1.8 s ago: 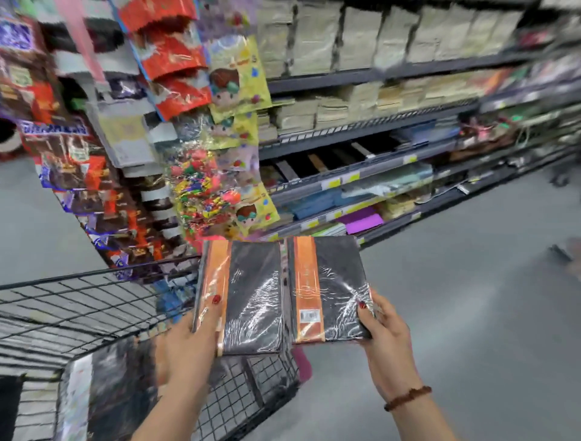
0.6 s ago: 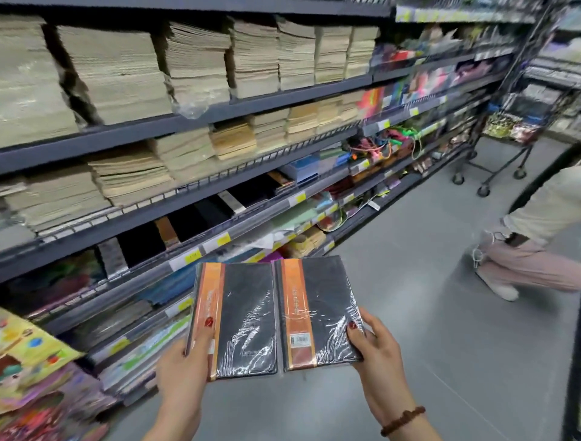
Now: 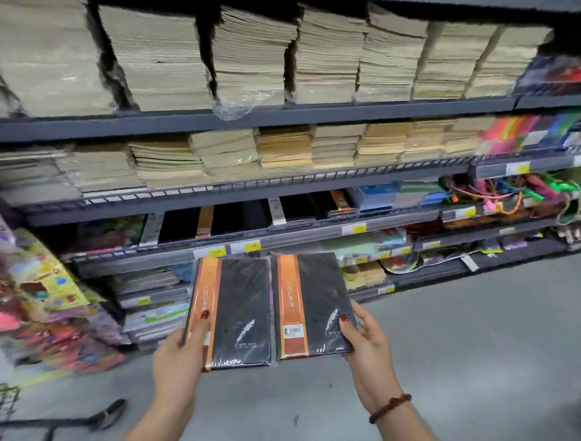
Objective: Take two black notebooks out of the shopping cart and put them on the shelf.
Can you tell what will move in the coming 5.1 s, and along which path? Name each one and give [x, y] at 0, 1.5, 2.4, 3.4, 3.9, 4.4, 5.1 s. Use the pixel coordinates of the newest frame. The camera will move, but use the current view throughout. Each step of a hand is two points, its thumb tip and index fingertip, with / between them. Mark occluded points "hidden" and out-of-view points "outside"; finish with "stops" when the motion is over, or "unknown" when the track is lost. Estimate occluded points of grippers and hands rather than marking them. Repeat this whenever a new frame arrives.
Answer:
black notebook with orange band: [311, 305] [221, 224] [212, 223] [213, 219] hidden hidden hidden
black notebook with orange band: [230, 312] [166, 245] [159, 240] [178, 235] [193, 223] [208, 218] [207, 218]
left hand: [207, 314]/[211, 327] [151, 271]/[157, 283] [145, 264]/[153, 274] [174, 255]/[173, 259] [196, 248]/[181, 230] [210, 230]/[194, 213] [204, 233]/[191, 226]
right hand: [341, 321]/[344, 300] [234, 221]/[240, 216] [217, 230]/[218, 221] [200, 263]/[200, 243] [220, 237]/[218, 222] [229, 222]/[236, 213] [231, 226]/[236, 214]

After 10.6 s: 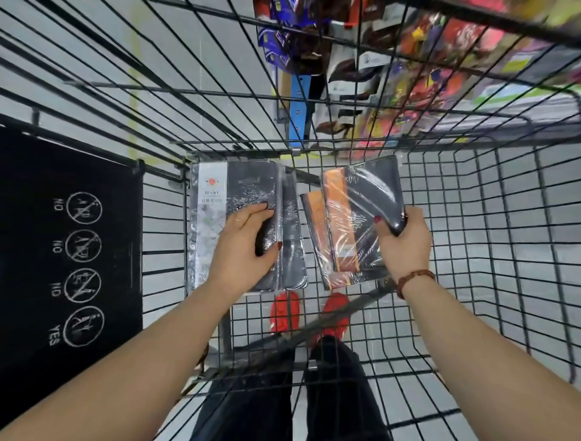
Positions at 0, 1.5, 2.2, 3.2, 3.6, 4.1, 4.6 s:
black notebook with orange band: [365, 215] [260, 231] [281, 227] hidden hidden outside outside
black notebook with orange band: [322, 246] [347, 234] [445, 210] outside outside outside outside
left hand: [277, 245]/[271, 211] [251, 236]/[240, 230] [268, 234]/[238, 222] unknown
right hand: [379, 220]/[390, 214] [346, 249]/[383, 237] outside unknown

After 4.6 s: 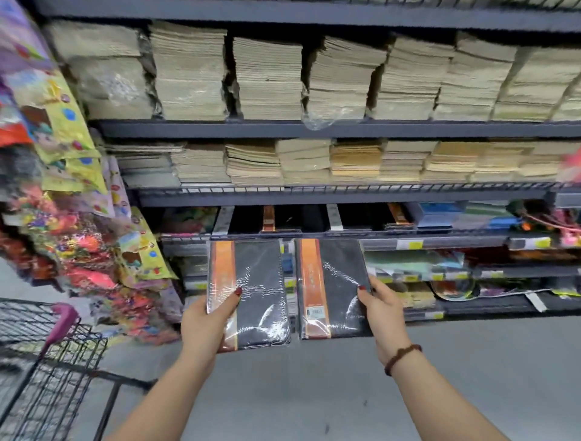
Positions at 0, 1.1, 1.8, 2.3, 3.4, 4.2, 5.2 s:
black notebook with orange band: [249, 294] [249, 249] [249, 248] [247, 242] [281, 222] [282, 216] [290, 214]
black notebook with orange band: [333, 287] [302, 238] [286, 224] [281, 223] hidden [284, 231] hidden
left hand: [239, 291]/[233, 300] [238, 261]/[236, 266] [240, 256]/[240, 261] [238, 250]/[238, 254] [275, 241]/[259, 223] [273, 230]/[260, 215] [159, 272]/[143, 251]
right hand: [359, 292]/[354, 274] [315, 236]/[313, 227] [285, 237]/[299, 213] [281, 234]/[287, 214] [289, 238]/[293, 227] [291, 224]/[297, 213] [213, 248]/[203, 223]

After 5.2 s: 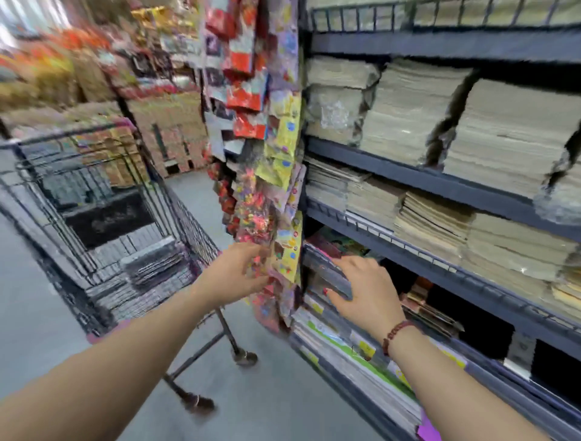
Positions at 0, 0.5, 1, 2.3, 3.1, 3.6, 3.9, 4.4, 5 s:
black notebook with white band: [153, 260] [153, 260] [153, 260] [153, 260] [153, 260] [155, 260] [157, 263] [163, 278] [169, 287]
black notebook with white band: hidden hidden hidden hidden hidden hidden [156, 240] [156, 240] [150, 258]
left hand: [269, 278]/[271, 252] outside outside [30, 206]/[47, 194] [123, 236]/[136, 229] [142, 255]/[148, 243] [145, 259]/[151, 246] [145, 255]/[154, 246] [148, 253]/[153, 252]
right hand: [324, 287]/[331, 257] [52, 275]/[79, 235] outside [56, 210]/[76, 200] [128, 237]/[147, 236] [145, 257]/[158, 261] [151, 260]/[154, 262] [165, 270]/[160, 275] [170, 280]/[171, 280]

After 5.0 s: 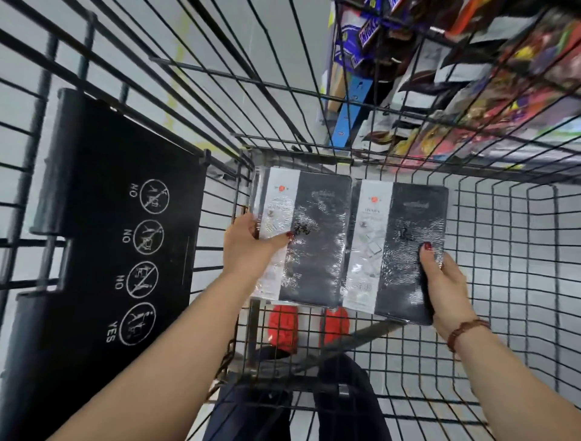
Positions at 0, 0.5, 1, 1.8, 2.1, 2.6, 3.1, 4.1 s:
black notebook with white band: [395, 251] [417, 256] [417, 258] outside hidden hidden hidden outside
black notebook with white band: [304, 236] [357, 260] [347, 263] outside hidden hidden hidden outside
left hand: [296, 234]/[272, 218] [338, 253]/[313, 239] [329, 246]/[305, 245] unknown
right hand: [423, 244]/[419, 244] [408, 256]/[408, 257] [429, 257]/[421, 279] unknown

